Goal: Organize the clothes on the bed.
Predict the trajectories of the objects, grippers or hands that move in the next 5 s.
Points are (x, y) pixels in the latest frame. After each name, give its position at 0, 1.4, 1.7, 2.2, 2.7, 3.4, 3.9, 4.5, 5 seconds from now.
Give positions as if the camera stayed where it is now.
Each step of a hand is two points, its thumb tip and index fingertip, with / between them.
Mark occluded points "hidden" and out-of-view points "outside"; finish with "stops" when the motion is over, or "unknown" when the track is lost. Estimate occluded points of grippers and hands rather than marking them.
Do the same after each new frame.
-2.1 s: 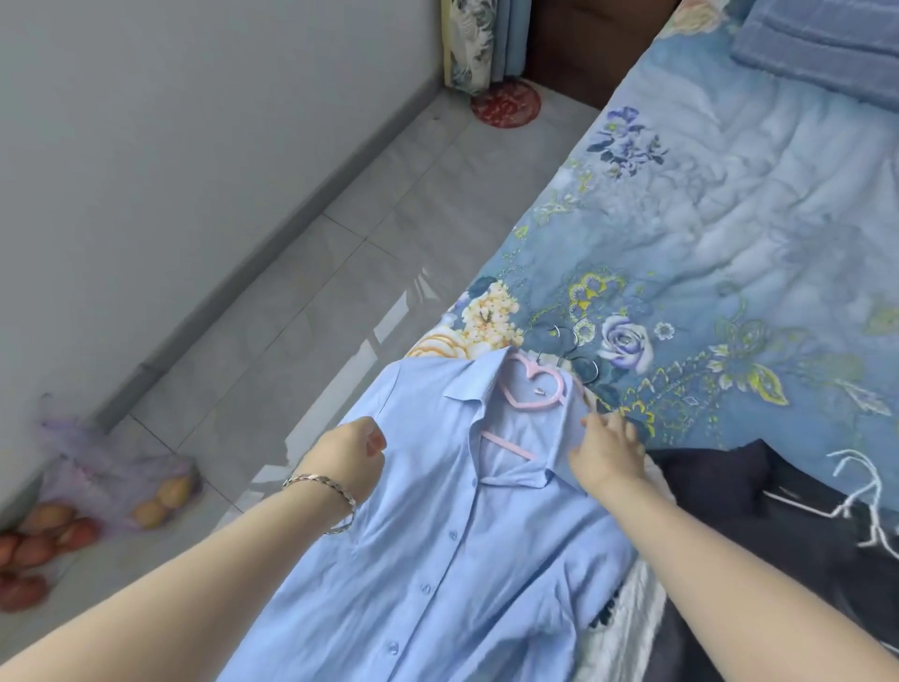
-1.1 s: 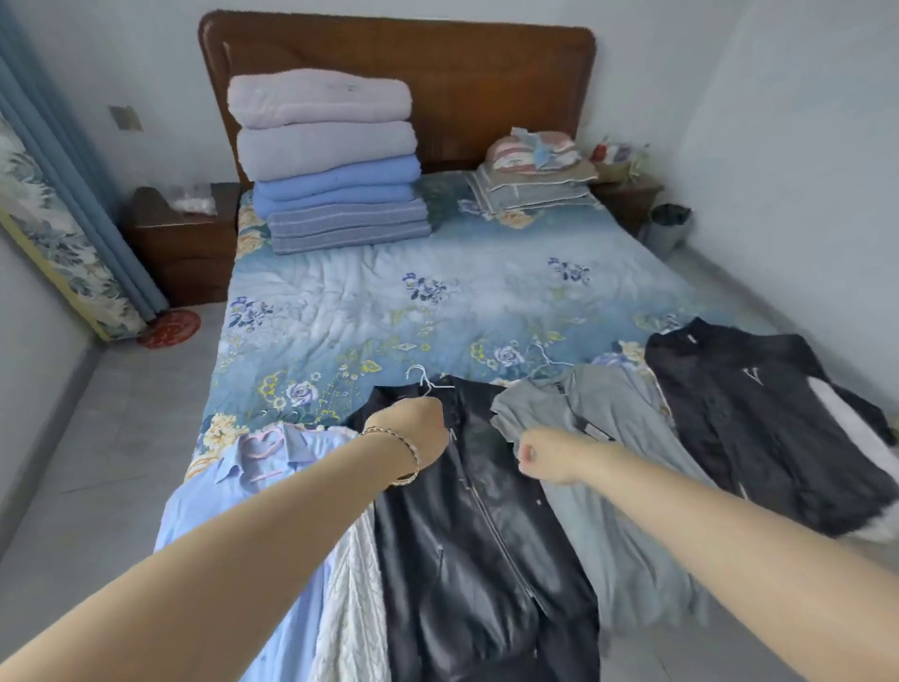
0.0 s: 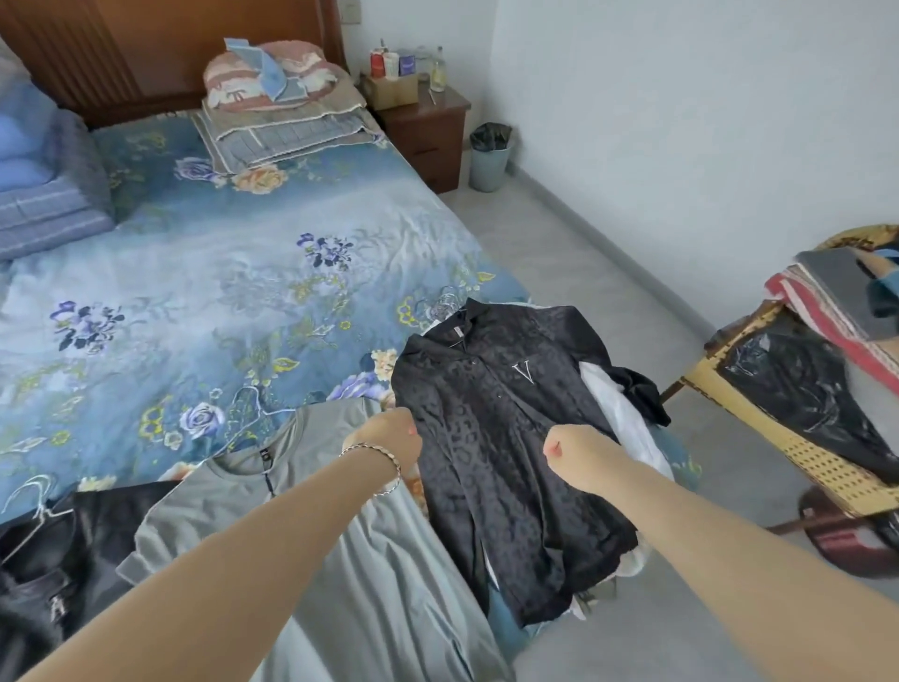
black satin shirt with V logo: (513, 443) (490, 390) (496, 384) (520, 436) outside outside outside outside outside
left hand: (408, 429)/(404, 429) (390, 354)/(398, 361) (381, 359)/(386, 358) (312, 503)/(322, 499) unknown
right hand: (558, 453)/(552, 464) (453, 289)/(458, 294) (456, 288)/(473, 301) (455, 300)/(514, 302) unknown

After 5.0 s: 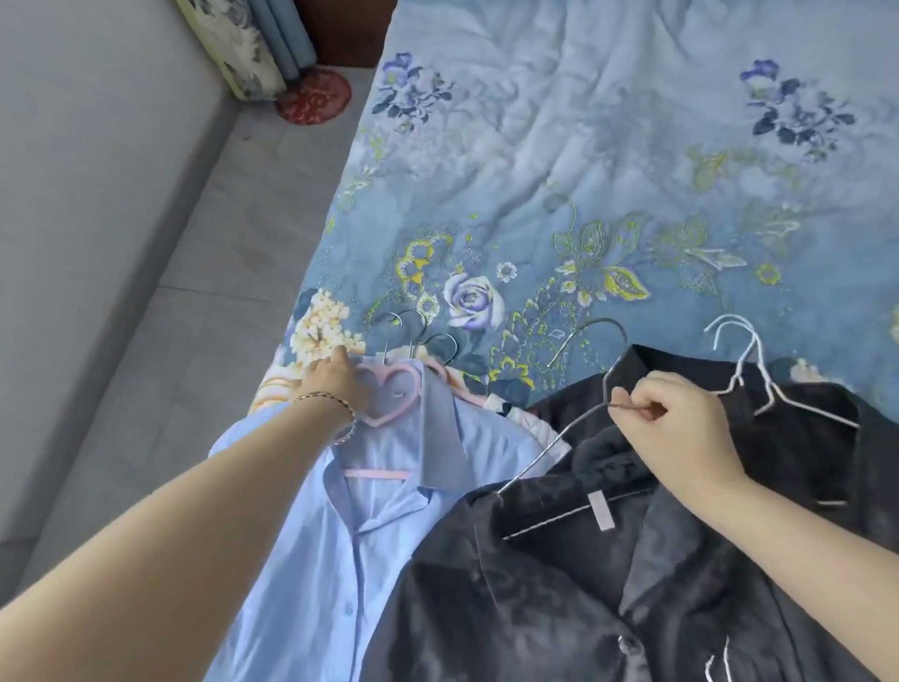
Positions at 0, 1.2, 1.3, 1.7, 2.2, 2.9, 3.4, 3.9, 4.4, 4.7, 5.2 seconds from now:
light blue button-up shirt on pink hanger: (344, 562) outside hidden hidden hidden hidden hidden hidden hidden hidden outside

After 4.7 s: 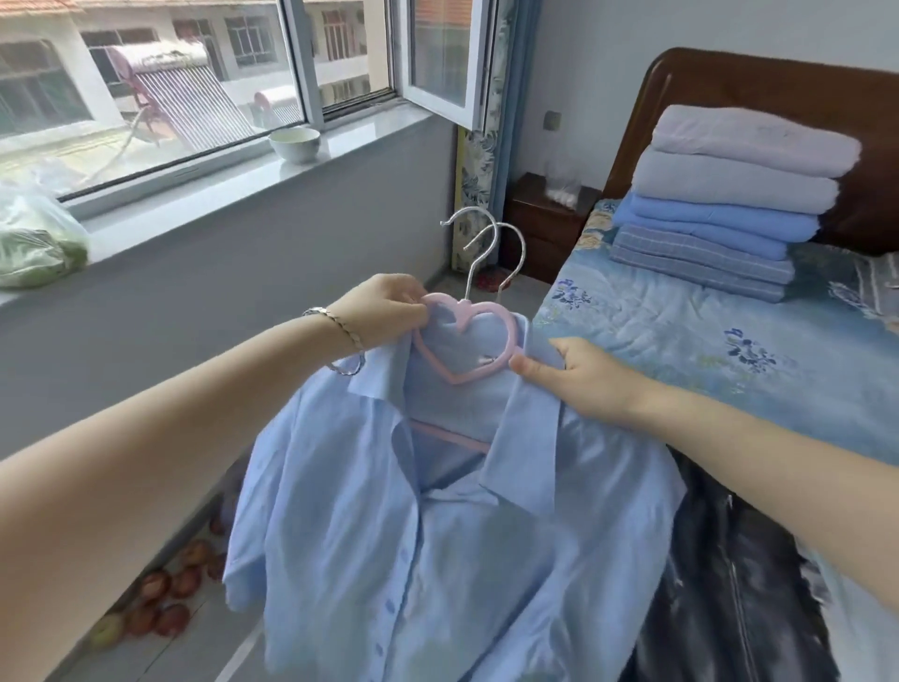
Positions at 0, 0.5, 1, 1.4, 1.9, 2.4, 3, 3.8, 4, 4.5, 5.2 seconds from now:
light blue button-up shirt on pink hanger: (442, 548) (546, 506) (531, 486) (497, 395) stops
black satin shirt with V logo: (674, 471) (427, 510) hidden hidden hidden hidden hidden hidden hidden hidden outside
left hand: (427, 317)/(428, 319) (473, 374)/(479, 370) (492, 389)/(498, 393) (527, 391)/(534, 396) (744, 440)/(727, 443) outside outside outside outside outside outside
right hand: (506, 357)/(517, 390) (610, 377)/(636, 395) (587, 393)/(600, 397) (605, 420)/(608, 427) (821, 514)/(816, 525) outside outside outside outside outside outside

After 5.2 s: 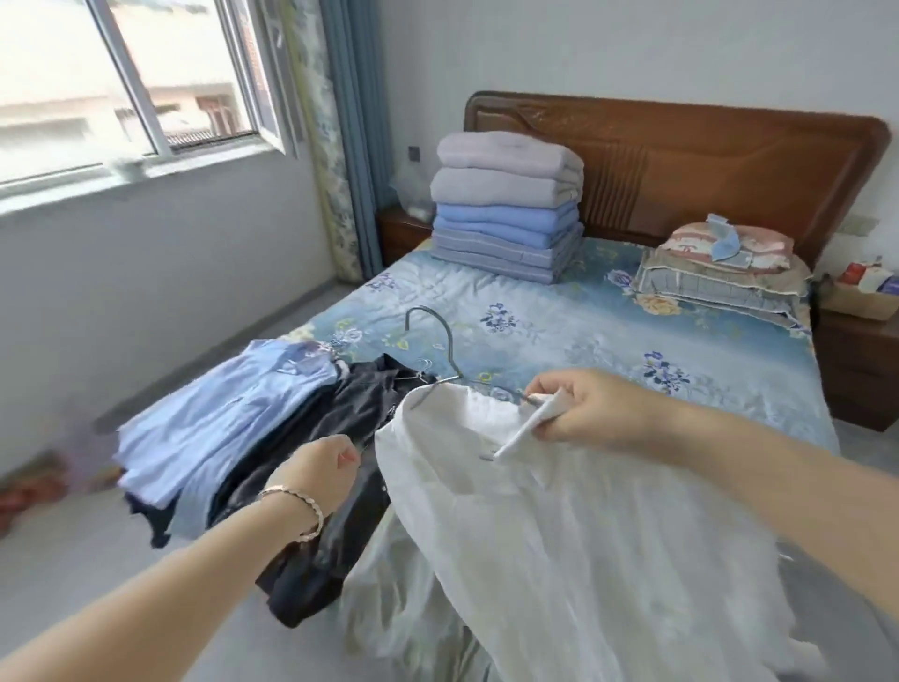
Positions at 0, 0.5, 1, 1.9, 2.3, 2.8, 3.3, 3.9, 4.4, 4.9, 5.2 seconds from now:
white button-up shirt: (576, 548) (204, 466) (108, 378) (266, 432) (279, 440) (284, 410) stops
gray T-shirt on pink heart hanger: hidden hidden hidden hidden hidden (733, 645) (733, 645) (733, 645) (733, 645) (733, 645) (744, 610)
left hand: (348, 452)/(364, 463) outside outside (178, 352)/(185, 351) (225, 352)/(230, 351) (308, 343)/(313, 350) (455, 452)/(460, 462) (610, 475)/(618, 482) (677, 479)/(678, 487) (657, 493)/(665, 499) (646, 500)/(656, 504)
right hand: (533, 432)/(532, 426) (70, 350)/(37, 338) (54, 236)/(39, 219) (293, 336)/(296, 333) (305, 352)/(317, 345) (338, 370)/(344, 376) (514, 562)/(502, 565) (746, 605)/(738, 610) (834, 576)/(827, 580) (794, 544)/(802, 530) (801, 540)/(804, 538)

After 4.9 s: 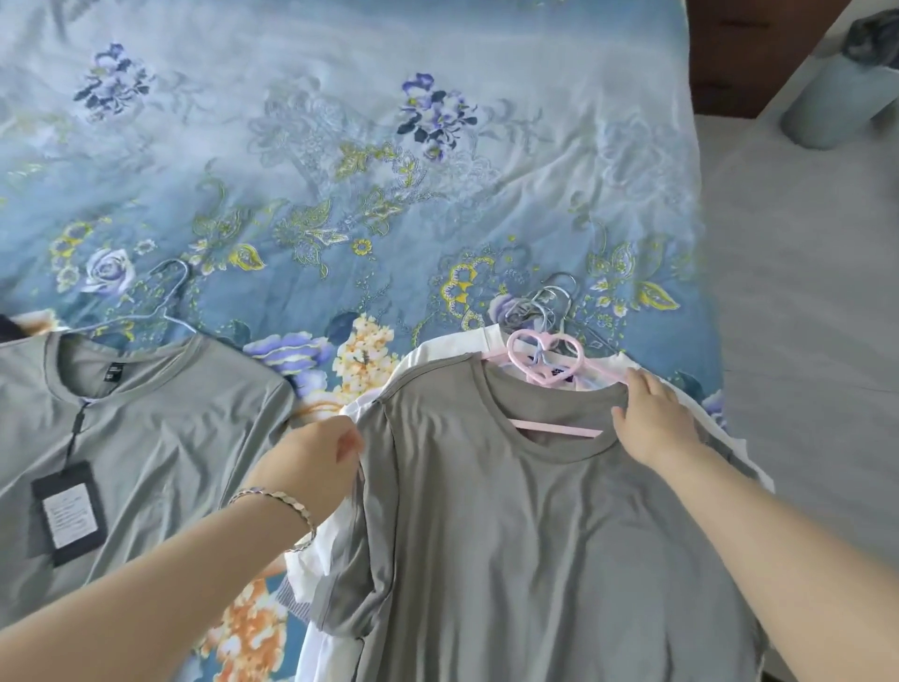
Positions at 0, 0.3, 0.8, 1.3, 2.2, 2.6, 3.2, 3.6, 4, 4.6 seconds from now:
gray T-shirt on pink heart hanger: (548, 541) (541, 536) (552, 538) (464, 618) (397, 617) (367, 606) outside hidden hidden hidden
gray-green T-shirt with hang tag: (112, 478) (112, 478) (112, 478) (112, 478) (107, 503) outside hidden hidden hidden hidden
left hand: (341, 439)/(361, 444) (321, 460)/(341, 461) (174, 496)/(190, 502) outside (80, 338)/(77, 346) outside unknown
right hand: (615, 406)/(632, 368) (630, 389)/(636, 378) (634, 399)/(623, 397) (264, 435)/(301, 436) (305, 405)/(302, 408) (246, 536)/(238, 597) unknown

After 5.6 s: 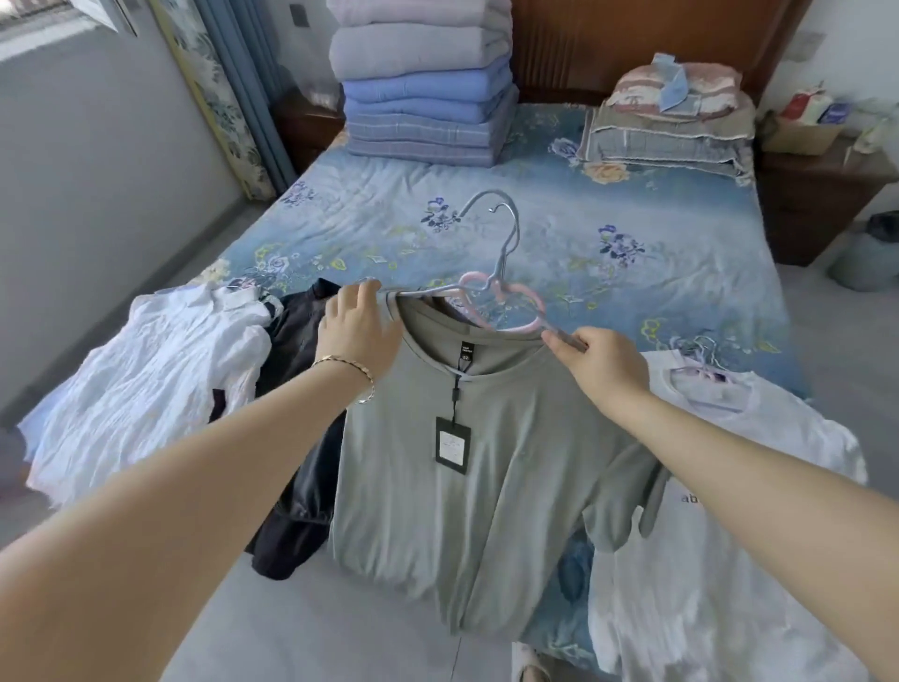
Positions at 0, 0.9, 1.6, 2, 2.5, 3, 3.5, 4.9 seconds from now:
gray T-shirt on pink heart hanger: (649, 499) (496, 347) (590, 405) hidden hidden hidden hidden hidden
gray-green T-shirt with hang tag: (457, 471) (486, 440) (459, 422) stops
white T-shirt with printed lettering: (730, 527) (730, 527) (730, 527) (730, 527) (721, 456) (756, 422) outside (659, 486)
left hand: (397, 317)/(379, 284) (437, 378)/(445, 381) (543, 365)/(545, 370) (613, 374)/(617, 379) (631, 382)/(640, 382) (680, 384)/(666, 366) (760, 337)/(734, 354) (632, 378)/(621, 390)
right hand: (551, 323)/(591, 355) (530, 346)/(543, 353) (639, 409)/(639, 411) (748, 416)/(742, 417) (742, 396)/(749, 391) (804, 368)/(811, 400) outside (748, 405)/(749, 402)

